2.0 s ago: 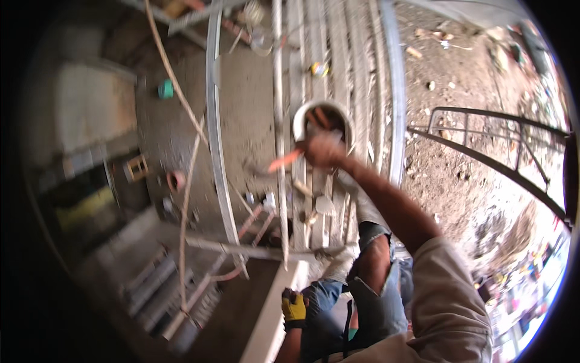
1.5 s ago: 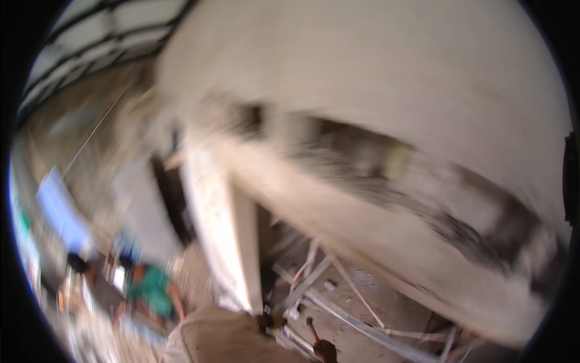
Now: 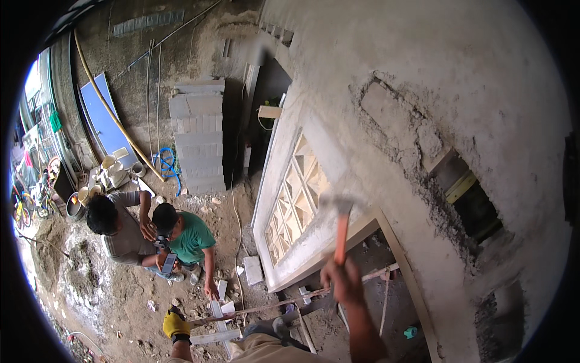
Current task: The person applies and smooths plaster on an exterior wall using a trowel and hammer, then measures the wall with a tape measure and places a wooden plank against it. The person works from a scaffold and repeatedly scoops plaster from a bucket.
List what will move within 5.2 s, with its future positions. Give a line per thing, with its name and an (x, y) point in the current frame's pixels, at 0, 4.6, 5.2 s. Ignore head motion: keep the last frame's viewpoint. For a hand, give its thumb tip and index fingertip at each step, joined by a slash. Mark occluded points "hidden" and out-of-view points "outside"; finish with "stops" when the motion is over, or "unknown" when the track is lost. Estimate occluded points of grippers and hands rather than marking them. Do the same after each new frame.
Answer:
left hand: (185, 319)/(177, 312) (321, 49)/(321, 48) (322, 50)/(322, 48)

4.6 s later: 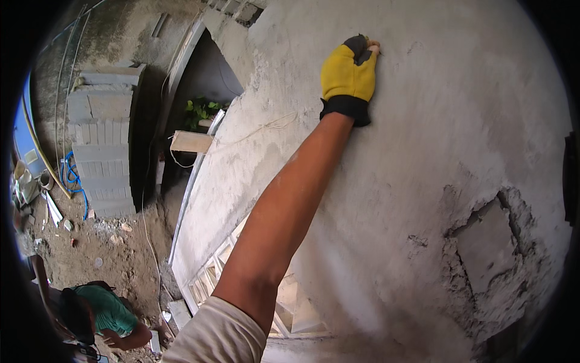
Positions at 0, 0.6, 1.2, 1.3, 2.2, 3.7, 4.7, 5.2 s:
claw hammer with orange handle: hidden hidden (423, 43) (418, 36) (413, 34) (427, 29) (545, 76) hidden
left hand: (378, 49)/(372, 44) (374, 50)/(371, 46) (377, 48)/(369, 43) (378, 49)/(369, 44) (377, 49)/(370, 45) (380, 54)/(367, 48) (369, 48)/(363, 38) (372, 43)/(363, 35)

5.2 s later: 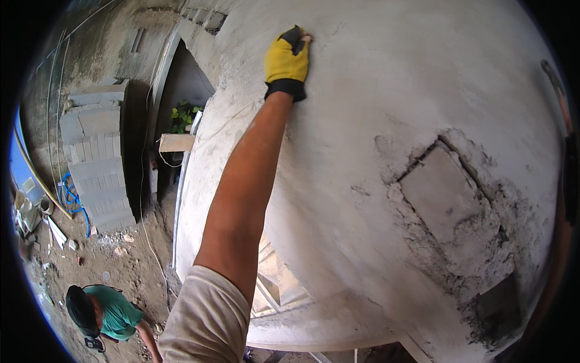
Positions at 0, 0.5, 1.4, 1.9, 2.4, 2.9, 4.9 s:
left hand: (311, 36)/(304, 30) (280, 18)/(279, 20) outside outside outside outside outside

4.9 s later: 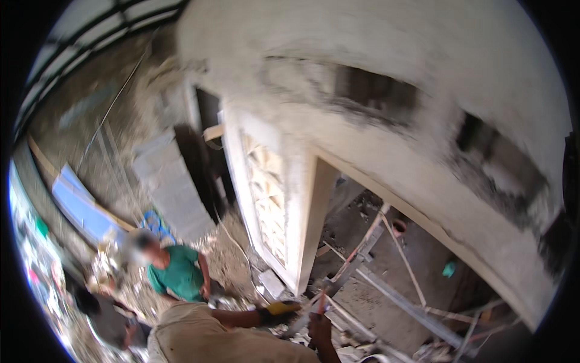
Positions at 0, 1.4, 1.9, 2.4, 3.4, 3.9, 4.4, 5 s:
claw hammer with orange handle: (322, 307) hidden hidden hidden (230, 48) (228, 51) (235, 51) (235, 50)
left hand: (298, 309)/(300, 313) (241, 52)/(242, 51) (242, 50)/(242, 49) stops

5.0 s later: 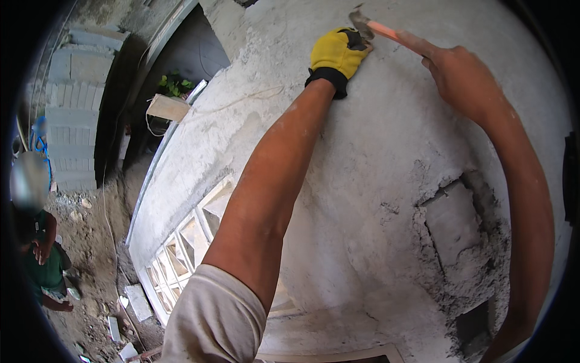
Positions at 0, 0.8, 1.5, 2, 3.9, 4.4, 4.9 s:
claw hammer with orange handle: (399, 36) (422, 15) (426, 19) (398, 44) hidden hidden outside
left hand: (370, 47)/(362, 45) (346, 39)/(345, 35) (347, 40)/(344, 35) (346, 37)/(342, 32) outside outside outside
right hand: (432, 57)/(409, 28) (417, 41)/(408, 8) (427, 41)/(421, 13) (421, 55)/(417, 37) unknown

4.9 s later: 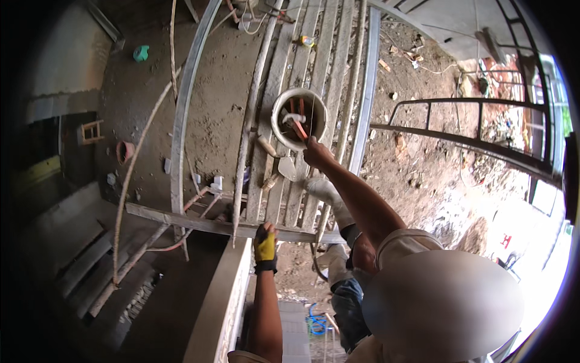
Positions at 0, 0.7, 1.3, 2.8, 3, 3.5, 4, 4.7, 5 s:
thin string line: (313, 116) (314, 193) (312, 276) (279, 338) outside outside outside hidden hidden
left hand: (274, 226)/(271, 221) (282, 222)/(280, 217) (297, 257)/(291, 245) (249, 328)/(250, 315) outside outside unknown
right hand: (305, 150)/(309, 144) (317, 187)/(313, 183) (332, 261)/(324, 264) (298, 320)/(290, 316) outside outside outside unknown

